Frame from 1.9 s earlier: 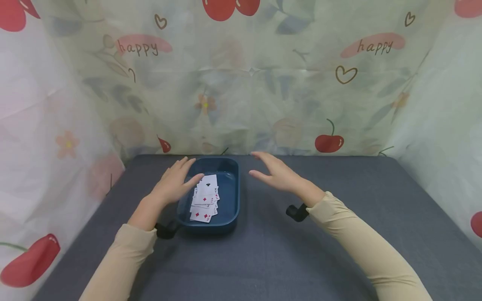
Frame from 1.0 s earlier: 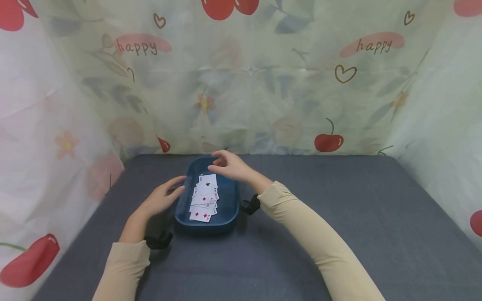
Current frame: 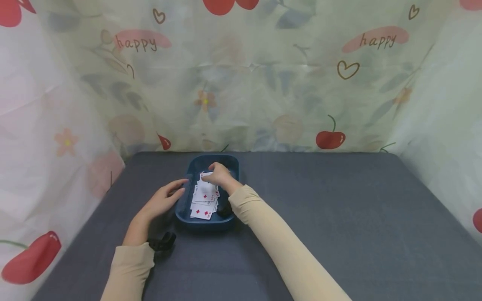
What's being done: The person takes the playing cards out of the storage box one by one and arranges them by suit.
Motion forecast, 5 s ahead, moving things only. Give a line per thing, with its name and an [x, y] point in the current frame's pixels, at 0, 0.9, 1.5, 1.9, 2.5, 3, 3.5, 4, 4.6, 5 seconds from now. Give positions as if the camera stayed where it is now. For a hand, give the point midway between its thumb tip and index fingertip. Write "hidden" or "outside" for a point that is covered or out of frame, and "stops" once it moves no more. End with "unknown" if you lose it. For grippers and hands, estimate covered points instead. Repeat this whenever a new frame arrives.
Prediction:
ace of clubs card: [208, 182] [208, 181] [207, 181] [205, 180] [201, 168] [241, 149] [260, 161] [261, 168] stops
right hand: [208, 173] [211, 180] [210, 180] [210, 180] [206, 171] [241, 153] [260, 164] [262, 170] [257, 163] [223, 158]

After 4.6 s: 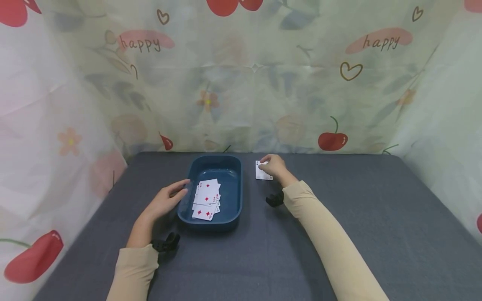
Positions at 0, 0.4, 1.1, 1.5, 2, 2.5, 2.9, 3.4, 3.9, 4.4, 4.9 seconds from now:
two of diamonds card: [207, 192] [207, 192] [207, 192] [207, 192] [206, 193] [206, 190] [205, 174] [235, 157] [278, 159] [286, 168] [286, 170]
right hand: [259, 164] [225, 159] [207, 178] [207, 182] [207, 188] [209, 181] [209, 164] [238, 152] [280, 156] [288, 165] [288, 166]

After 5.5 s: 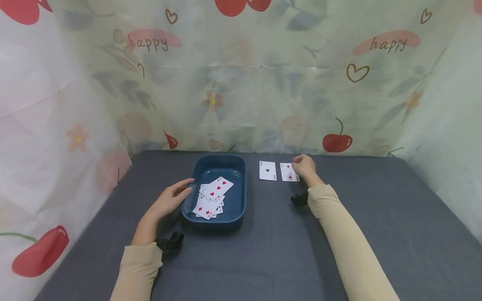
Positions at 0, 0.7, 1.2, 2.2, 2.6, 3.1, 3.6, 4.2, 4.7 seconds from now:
three of hearts card: [218, 187] [218, 187] [218, 187] [215, 189] [213, 179] [214, 166] [252, 160] [298, 163] [311, 170]
right hand: [292, 162] [231, 155] [209, 172] [215, 184] [214, 171] [219, 157] [256, 155] [301, 161] [315, 168]

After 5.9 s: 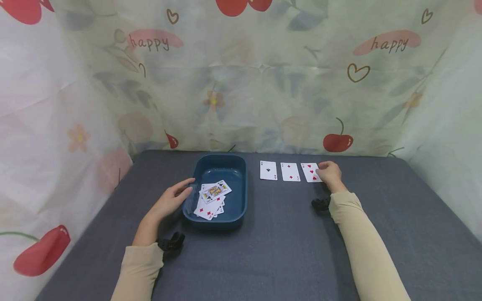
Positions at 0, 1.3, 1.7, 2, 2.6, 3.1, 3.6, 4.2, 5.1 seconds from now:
king of spades card: [215, 191] [215, 191] [215, 191] [214, 193] [214, 194] [218, 193] [219, 192] [222, 177] [270, 186]
right hand: [317, 167] [214, 167] [210, 176] [210, 183] [214, 188] [217, 189] [217, 182] [220, 167] [269, 177]

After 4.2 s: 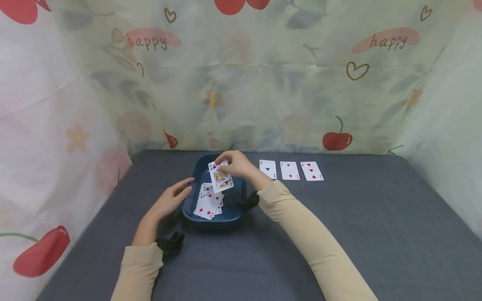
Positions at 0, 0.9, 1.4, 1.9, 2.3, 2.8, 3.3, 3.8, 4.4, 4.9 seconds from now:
king of spades card: [221, 176] [269, 186] [269, 192] stops
right hand: [219, 166] [268, 176] [269, 184] [270, 184] [263, 178] [231, 169] [211, 174] [210, 185] [211, 193] [209, 184]

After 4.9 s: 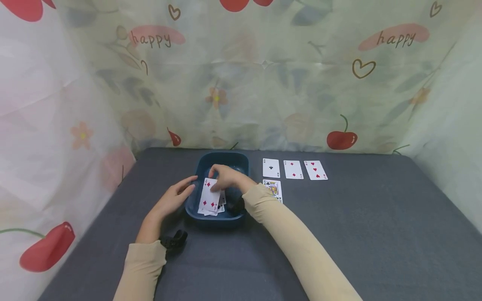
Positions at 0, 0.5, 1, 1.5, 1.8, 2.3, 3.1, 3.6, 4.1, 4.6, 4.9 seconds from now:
four of diamonds card: [210, 195] [224, 175] [265, 176] [298, 182] [300, 190] stops
right hand: [213, 182] [227, 166] [265, 168] [294, 173] [297, 179] [296, 182] [296, 182] [278, 177] [240, 170] [215, 172] [210, 176]

